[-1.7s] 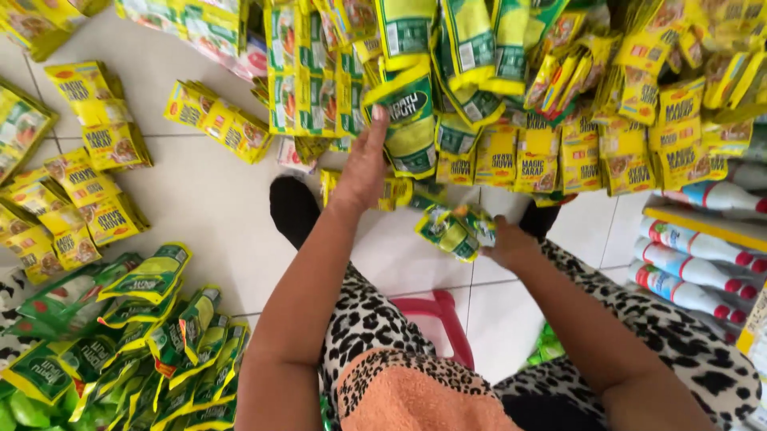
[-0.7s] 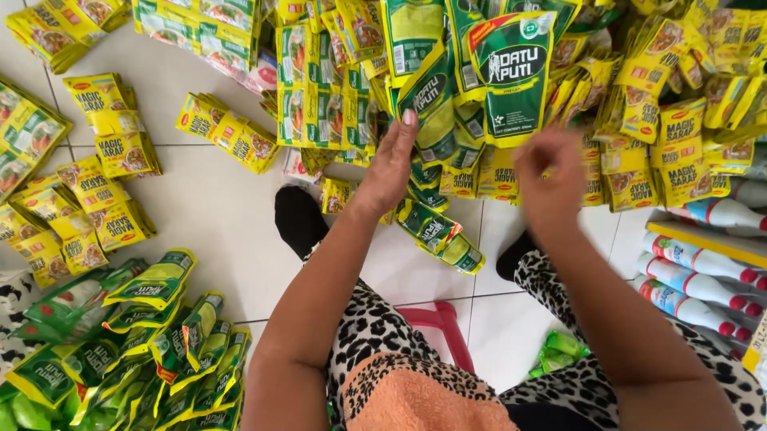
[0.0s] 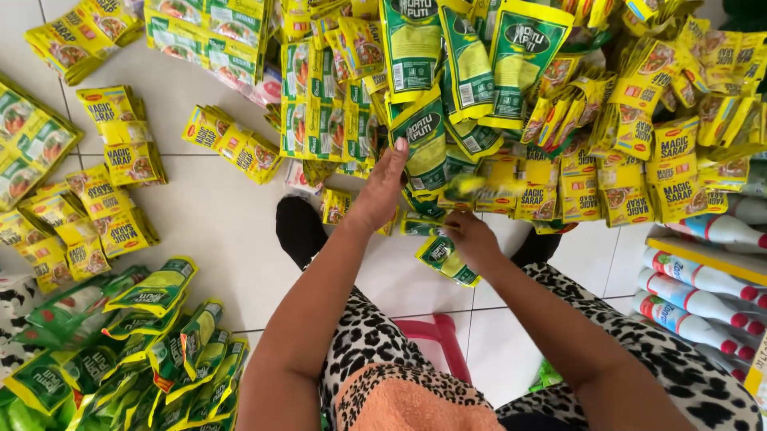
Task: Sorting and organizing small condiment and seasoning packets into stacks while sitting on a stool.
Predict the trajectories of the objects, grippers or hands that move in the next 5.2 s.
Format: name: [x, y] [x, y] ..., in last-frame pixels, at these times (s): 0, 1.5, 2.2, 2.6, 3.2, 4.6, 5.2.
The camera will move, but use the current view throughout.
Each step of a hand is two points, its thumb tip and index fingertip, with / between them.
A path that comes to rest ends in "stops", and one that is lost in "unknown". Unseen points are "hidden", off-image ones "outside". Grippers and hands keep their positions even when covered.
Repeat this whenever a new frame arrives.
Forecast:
green Datu Puti pouch: [422, 141] [529, 171] [542, 199] [496, 170] [528, 181] [278, 376] [258, 371]
green Datu Puti pouch with red strip: [422, 225] [529, 280] [583, 215] [551, 186] [497, 260] [280, 377] [260, 372]
left hand: [399, 146]/[393, 150] [515, 163]/[508, 147] [580, 211]/[564, 165] [547, 193]/[522, 136] [500, 261]/[472, 217] [313, 384]/[304, 374] [283, 383]/[276, 376]
right hand: [446, 234]/[449, 226] [566, 257]/[559, 246] [658, 191]/[748, 146] [526, 273]/[575, 160] [478, 272]/[519, 188] [325, 389]/[297, 371] [329, 363]/[318, 349]

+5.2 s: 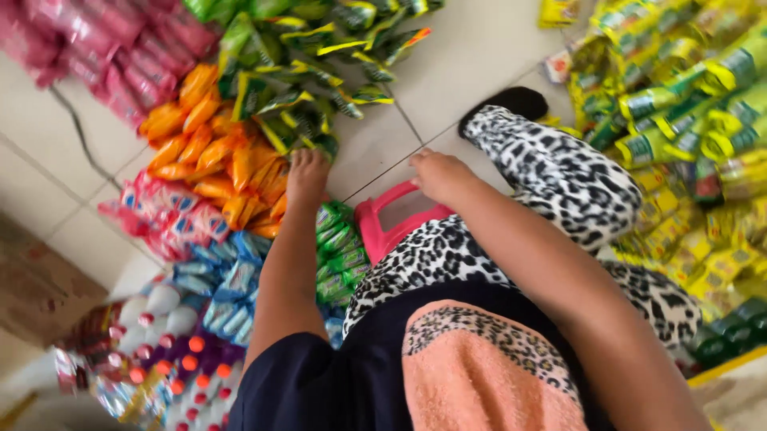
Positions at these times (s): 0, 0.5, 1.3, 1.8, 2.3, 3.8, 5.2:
green Datu Puti pouch: [314, 144] [350, 153] hidden hidden hidden hidden hidden
green Datu Puti pouch with red strip: [314, 146] [349, 156] hidden hidden hidden hidden hidden
green Datu Puti pouch: [732, 58] [732, 58] [732, 58] [732, 58] [732, 58] [739, 99] outside
left hand: [321, 172]/[321, 162] [356, 163]/[357, 151] [728, 93]/[726, 91] [750, 87]/[747, 79] outside outside outside
right hand: [413, 182]/[411, 166] [421, 156]/[421, 144] [717, 135]/[724, 125] [676, 86]/[699, 85] outside [730, 100]/outside outside

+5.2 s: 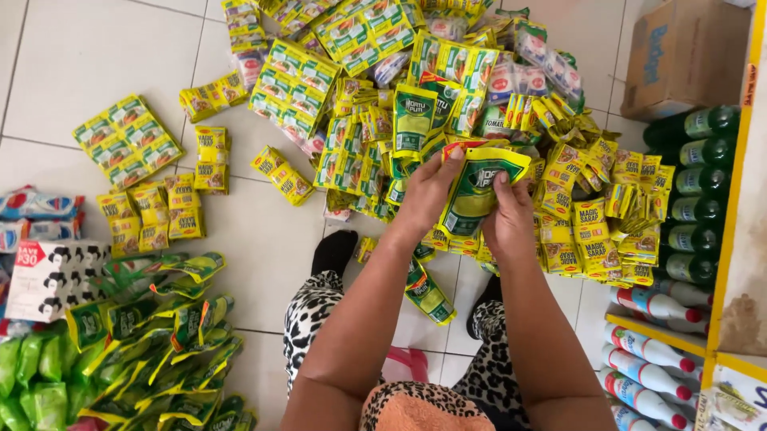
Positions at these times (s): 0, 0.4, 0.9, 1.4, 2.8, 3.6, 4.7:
green Datu Puti pouch: [458, 168] [461, 195] [440, 192] [278, 301] [231, 364] hidden hidden
green Datu Puti pouch: [482, 189] [470, 194] [447, 189] [301, 283] [249, 354] hidden hidden
green Datu Puti pouch with red strip: [418, 284] [418, 284] [418, 284] [418, 284] [418, 284] [418, 284] [437, 261]
left hand: [455, 151]/[464, 150] [475, 179]/[473, 162] [414, 201]/[423, 181] [275, 296]/[274, 286] [253, 387]/[250, 364] [311, 276]/[309, 262] [432, 237]/[437, 225]
right hand: [502, 175]/[501, 155] [487, 180]/[494, 162] [445, 205]/[449, 198] [278, 302]/[278, 301] [269, 380]/[261, 369] [313, 264]/[297, 251] [419, 255]/[419, 255]

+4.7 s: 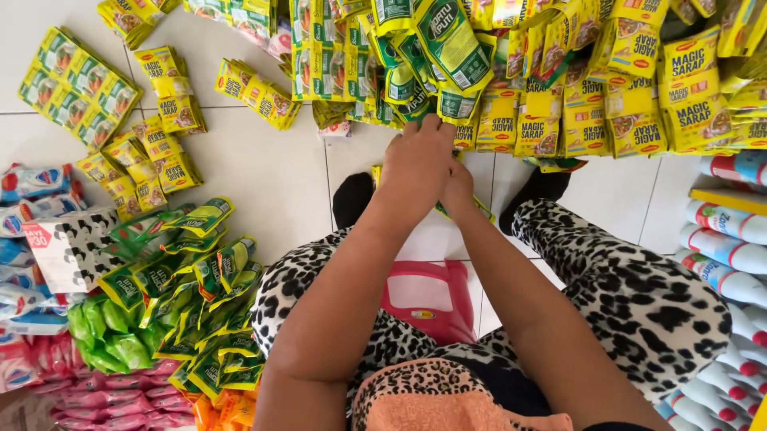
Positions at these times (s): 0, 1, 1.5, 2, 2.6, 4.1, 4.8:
green Datu Puti pouch with red strip: [446, 198] [469, 140] [460, 122] [452, 126] [431, 116] [411, 165] [430, 170]
green Datu Puti pouch: [482, 212] [482, 212] [482, 212] [482, 212] [457, 198] [478, 215] [420, 253]
yellow Magic Sarap sachets: hidden hidden [472, 158] [683, 71] hidden hidden hidden
left hand: [437, 160]/[442, 140] [461, 150]/[437, 126] [456, 129]/[427, 97] [459, 121]/[433, 104] [433, 109]/[416, 86] [374, 121]/[398, 102] [427, 158]/[431, 133]
right hand: [435, 166]/[436, 164] [435, 156]/[428, 148] [478, 160]/[492, 141] [669, 84]/[665, 80] [460, 216]/[474, 190] [492, 152]/[499, 98] [449, 181]/[469, 114]

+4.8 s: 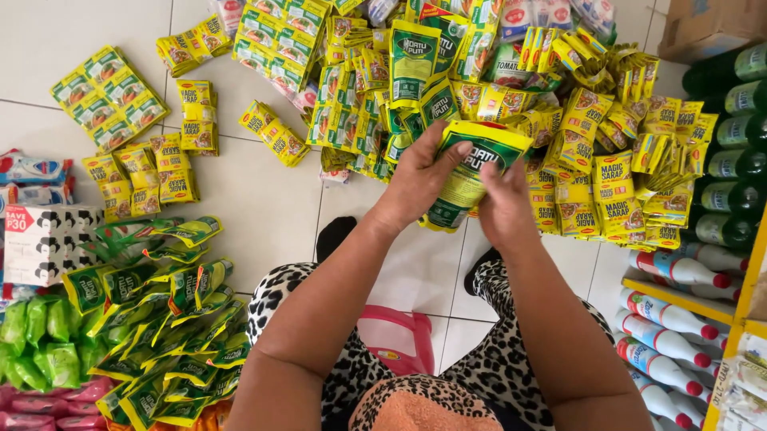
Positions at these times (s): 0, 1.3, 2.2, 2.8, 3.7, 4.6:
green Datu Puti pouch with red strip: [461, 168] [279, 261] [273, 281] hidden hidden hidden
green Datu Puti pouch: [473, 174] [261, 268] [258, 282] hidden hidden hidden
left hand: [467, 150]/[469, 138] [274, 268]/[279, 267] [288, 318]/[286, 302] [279, 290]/[275, 278] [519, 204]/[520, 196] [541, 221]/[564, 199]
right hand: [477, 172]/[495, 133] [287, 268]/[287, 263] [296, 290]/[295, 288] [246, 278]/[231, 256] [519, 207]/[515, 207] [547, 229]/[546, 224]

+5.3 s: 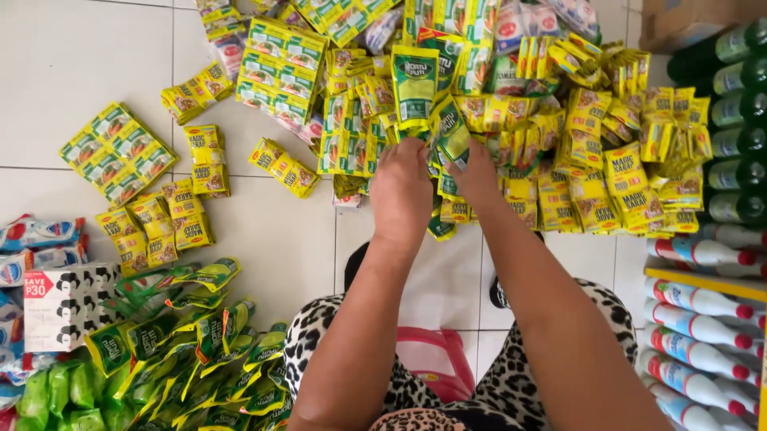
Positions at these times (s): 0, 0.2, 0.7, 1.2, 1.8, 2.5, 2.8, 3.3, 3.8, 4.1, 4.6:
green Datu Puti pouch with red strip: [451, 134] [452, 129] [478, 140] [513, 173] [485, 190] [425, 204] [348, 243] [283, 336] [268, 329] [263, 328] [279, 317]
green Datu Puti pouch: [429, 162] [430, 147] [436, 145] [440, 163] [471, 202] [412, 215] [337, 257] [287, 336] [272, 328] [266, 325] [245, 331]
left hand: [424, 149]/[421, 151] [425, 147]/[421, 150] [415, 156]/[418, 133] [424, 149]/[427, 138] [477, 190]/[475, 170] [396, 211]/[404, 203] [312, 257]/[312, 246] [263, 340]/[260, 337] [254, 347]/[254, 337] [242, 345]/[240, 330] [276, 344]/[274, 325]
right hand: [447, 165]/[467, 139] [443, 163]/[469, 126] [483, 162]/[481, 135] [525, 168]/[516, 142] [482, 181]/[488, 156] [423, 212]/[431, 204] [351, 250]/[355, 242] [283, 336]/[286, 326] [280, 336]/[280, 329] [278, 327]/[281, 323] [293, 322]/[293, 322]

